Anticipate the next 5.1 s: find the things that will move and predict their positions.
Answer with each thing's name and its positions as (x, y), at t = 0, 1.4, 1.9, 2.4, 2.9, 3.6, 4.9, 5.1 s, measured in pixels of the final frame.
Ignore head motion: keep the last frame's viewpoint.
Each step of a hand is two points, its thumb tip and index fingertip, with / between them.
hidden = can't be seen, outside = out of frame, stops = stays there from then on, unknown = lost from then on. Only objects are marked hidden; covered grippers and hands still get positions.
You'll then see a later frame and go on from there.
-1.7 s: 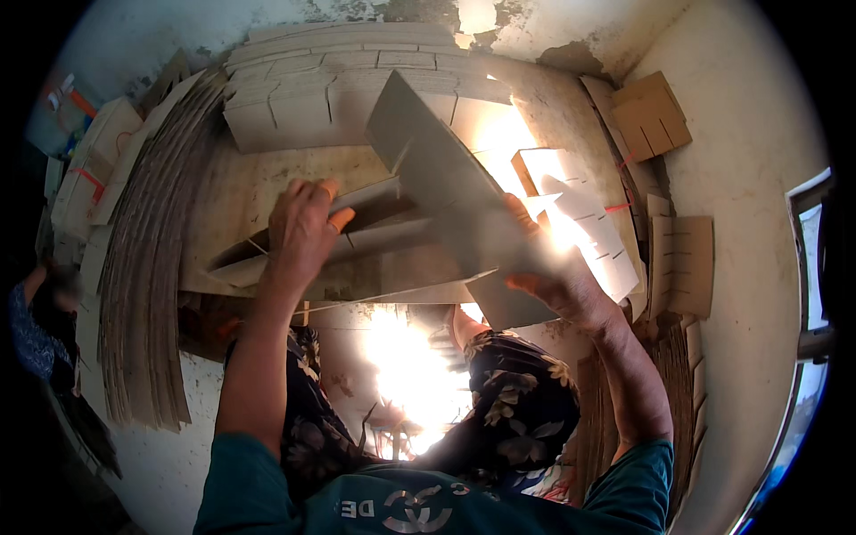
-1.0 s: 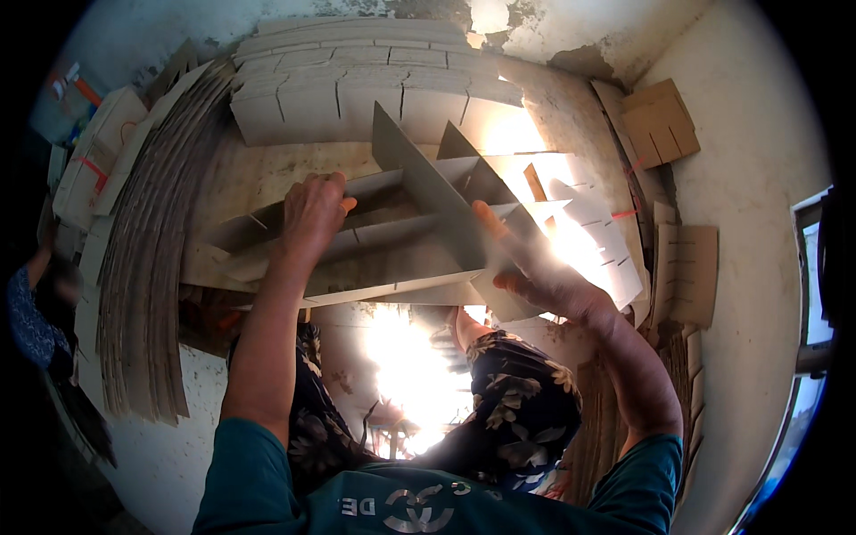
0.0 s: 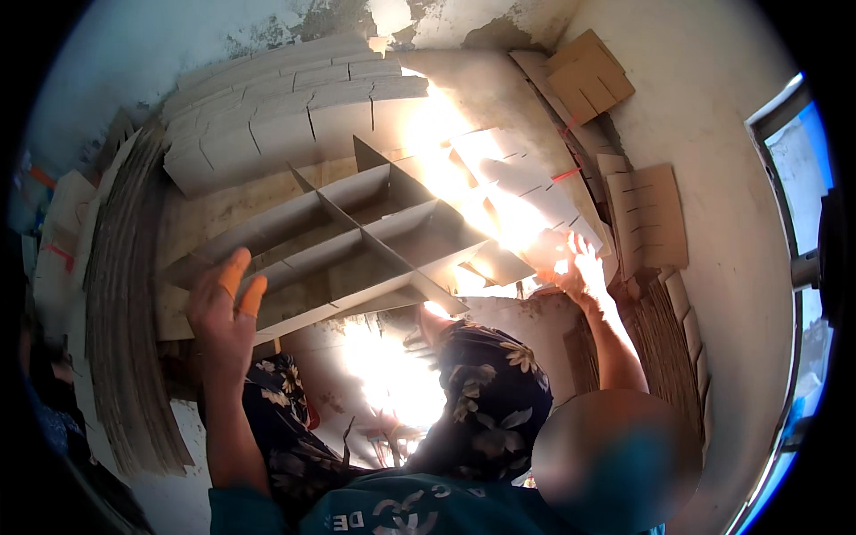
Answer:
cardboard divider grid: (345, 243) (282, 274) (282, 273) (279, 275) (291, 266) (329, 249) (321, 244) (321, 244)
short slotted cardboard strip: hidden (298, 236) (280, 241) (273, 253) (286, 255) (290, 265) stops
short slotted cardboard strip: hidden hidden hidden hidden hidden hidden (573, 123) (415, 130)
left hand: (258, 284)/(245, 257) (308, 320)/(304, 309) (308, 319)/(304, 310) (309, 318)/(305, 309) (311, 317)/(308, 308) (306, 319)/(301, 304) (259, 348)/(235, 309) (257, 347)/(242, 310)
right hand: (539, 272)/(569, 229) (417, 283)/(380, 227) (378, 295)/(345, 228) (383, 304)/(350, 247) (373, 308)/(338, 253) (529, 201)/(533, 175) (582, 186)/(613, 147) (474, 213)/(509, 109)

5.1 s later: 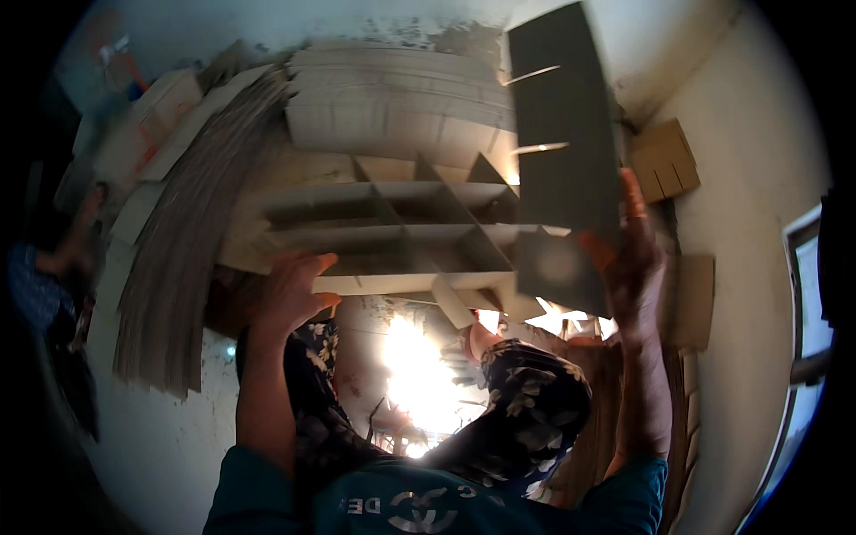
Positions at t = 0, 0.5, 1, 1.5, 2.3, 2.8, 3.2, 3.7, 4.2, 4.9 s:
cardboard divider grid: (415, 231) (436, 229) (419, 230) (418, 232) (411, 225) (411, 220) (401, 254) (425, 269) (348, 193) (166, 173)
short slotted cardboard strip: (404, 231) (404, 231) (404, 231) (404, 231) (404, 231) (410, 210) hidden hidden hidden hidden
short slotted cardboard strip: (564, 160) (346, 205) (335, 221) (337, 223) (346, 222) (326, 200) hidden hidden hidden hidden
left hand: (332, 298)/(331, 259) (331, 290)/(330, 280) (336, 286)/(332, 277) (336, 277)/(335, 268) (349, 266)/(348, 256) (367, 264)/(369, 217) (370, 252)/(375, 222) (388, 260)/(392, 237) (343, 226)/(345, 195) (244, 221)/(231, 181)
right hand: (589, 232)/(628, 168) (396, 262)/(383, 187) (376, 265)/(358, 206) (364, 258)/(348, 197) (390, 266)/(364, 218) (444, 171)/(476, 130) (415, 272)/(419, 216) (444, 265)/(437, 261) (658, 269)/(678, 251) (583, 297)/(601, 295)

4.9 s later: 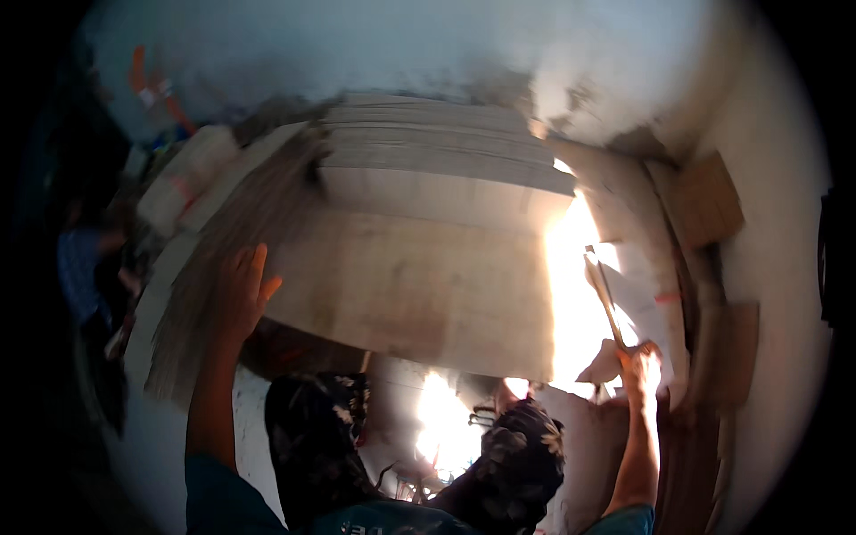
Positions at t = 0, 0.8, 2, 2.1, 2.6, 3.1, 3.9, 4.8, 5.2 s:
short slotted cardboard strip: (609, 301) (634, 289) (592, 209) (589, 209) (575, 206) (562, 202) (556, 204) (556, 210) (567, 222)
long slotted cardboard strip: hidden (468, 190) (442, 225) (451, 236) (465, 253) (484, 269) (486, 286) (489, 292) (490, 301)
long slotted cardboard strip: hidden hidden hidden hidden hidden (479, 194) (458, 198) (494, 220) (488, 244)
left hand: (275, 281)/(261, 245) (448, 256)/(452, 236) (490, 231)/(496, 227) (498, 243)/(505, 241) (511, 264)/(521, 258) (520, 275)/(529, 270) (480, 187)/(487, 181) (499, 222)/(505, 219) (496, 196)/(486, 169)
right hand: (620, 355)/(639, 353) (638, 348)/(651, 351) (589, 272)/(620, 239) (585, 270)/(614, 236) (576, 269)/(607, 231) (570, 290)/(587, 242) (556, 290)/(577, 257) (568, 293)/(582, 255) (569, 318)/(581, 273)

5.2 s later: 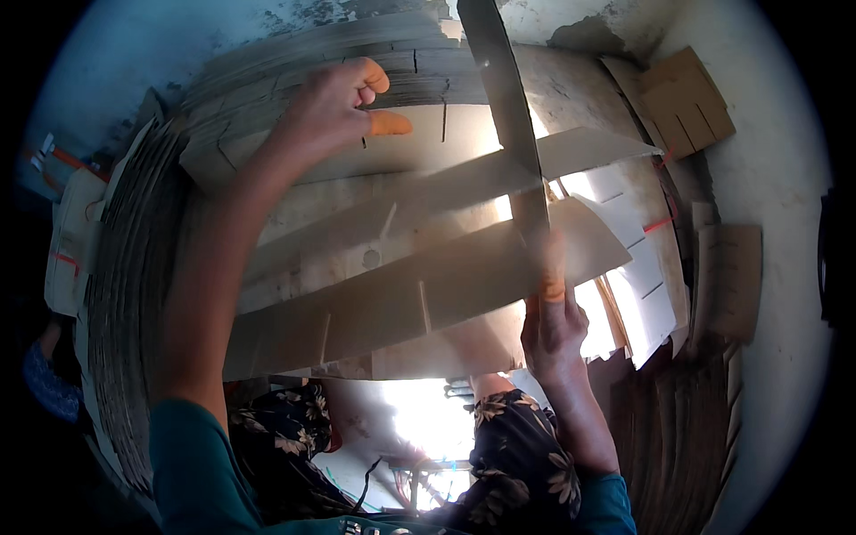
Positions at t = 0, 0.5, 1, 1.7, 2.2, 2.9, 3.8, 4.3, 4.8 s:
short slotted cardboard strip: (518, 154) (497, 164) (497, 163) (515, 200) (500, 258) (504, 270) stops
long slotted cardboard strip: (417, 294) (416, 316) (415, 318) (427, 350) (411, 367) (368, 375) stops
long slotted cardboard strip: (395, 211) (391, 249) (394, 259) (399, 296) (396, 319) (296, 367) stops
long slotted cardboard strip: (361, 147) (358, 138) (366, 144) (366, 166) (357, 238) (227, 377) stops
left hand: (399, 132)/(377, 95) (392, 120)/(392, 101) (399, 119)/(403, 105) (408, 152)/(409, 142) (387, 207)/(385, 169) (318, 462)/(302, 434) (323, 479)/(265, 431) (309, 448)/(257, 402) (328, 481)/(279, 465)
right hand: (542, 294)/(553, 238) (520, 301)/(532, 260) (522, 305)/(538, 261) (548, 348)/(558, 300) (559, 351)/(552, 287) (645, 503)/(684, 467) (552, 470)/(561, 449) (591, 412)/(598, 390) (608, 350)/(648, 322)

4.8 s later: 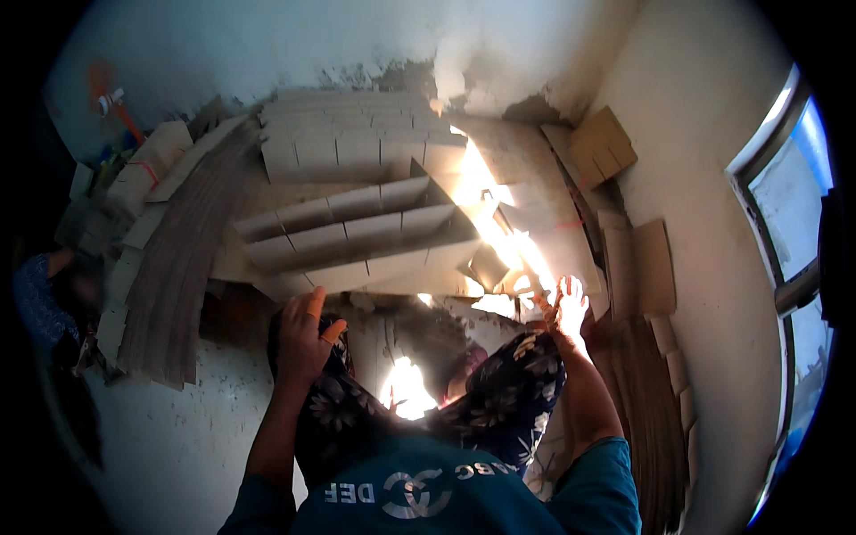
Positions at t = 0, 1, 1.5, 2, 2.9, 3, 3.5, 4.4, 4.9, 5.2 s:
long slotted cardboard strip: (368, 272) (387, 266) (374, 274) (381, 278) (374, 278) (375, 279) (373, 273) (371, 264) stops
short slotted cardboard strip: hidden (546, 235) (459, 148) (419, 196) (413, 203) (414, 204) (408, 213) (408, 210) (409, 205) (413, 205)
left hand: (343, 324)/(322, 290) (377, 277)/(377, 258) (368, 280)/(367, 264) (387, 274)/(387, 257) (395, 273)/(394, 263) (395, 273)/(394, 264) (396, 267)/(399, 260) (384, 259)/(386, 252) (394, 260)/(395, 251) (373, 194)/(375, 179)
right hand: (535, 299)/(562, 277) (556, 295)/(570, 290) (520, 238)/(529, 185) (486, 254)/(475, 205) (476, 258)/(472, 212) (477, 260)/(471, 215) (460, 264)/(450, 218) (453, 260)/(437, 212) (459, 270)/(447, 225) (462, 279)/(455, 236)

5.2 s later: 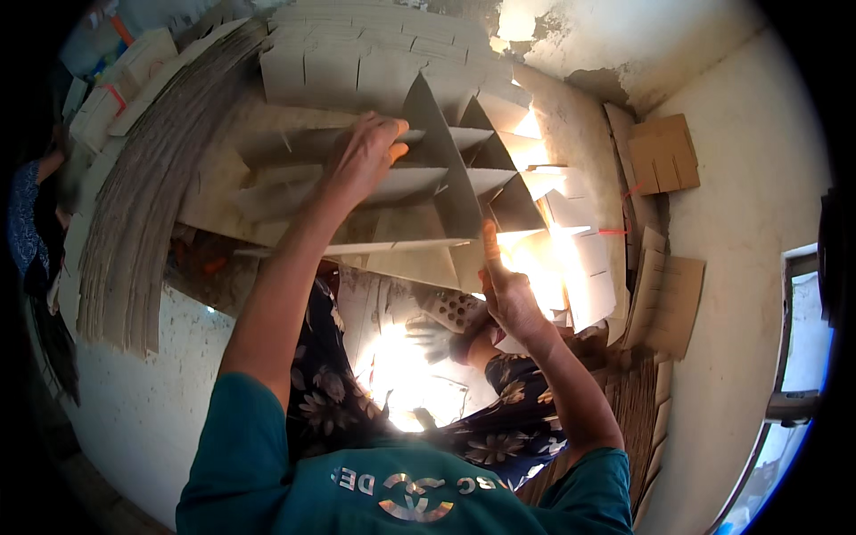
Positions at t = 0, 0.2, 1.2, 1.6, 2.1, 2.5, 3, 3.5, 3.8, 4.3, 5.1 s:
long slotted cardboard strip: (388, 246) (388, 246) (428, 250) (424, 250) (402, 251) (375, 256) stops
short slotted cardboard strip: hidden hidden (576, 244) (577, 220) (632, 190) (415, 165) (402, 167) (402, 158) (399, 159) (393, 168) (382, 178)
left hand: (399, 145)/(406, 125) (383, 141)/(409, 127) (360, 251)/(368, 230) (353, 239)/(361, 222) (365, 258)/(362, 226) (364, 250)/(365, 237) (371, 245)/(373, 235) stops
right hand: (489, 279)/(495, 226) (489, 285)/(494, 231) (555, 300)/(582, 292) (576, 293)/(586, 294) (641, 258)/(657, 239) (498, 245)/(512, 201) (453, 253)/(470, 190) (460, 254)/(472, 191) (460, 252)/(467, 188) (451, 257)/(458, 195) (438, 253)/(428, 202)

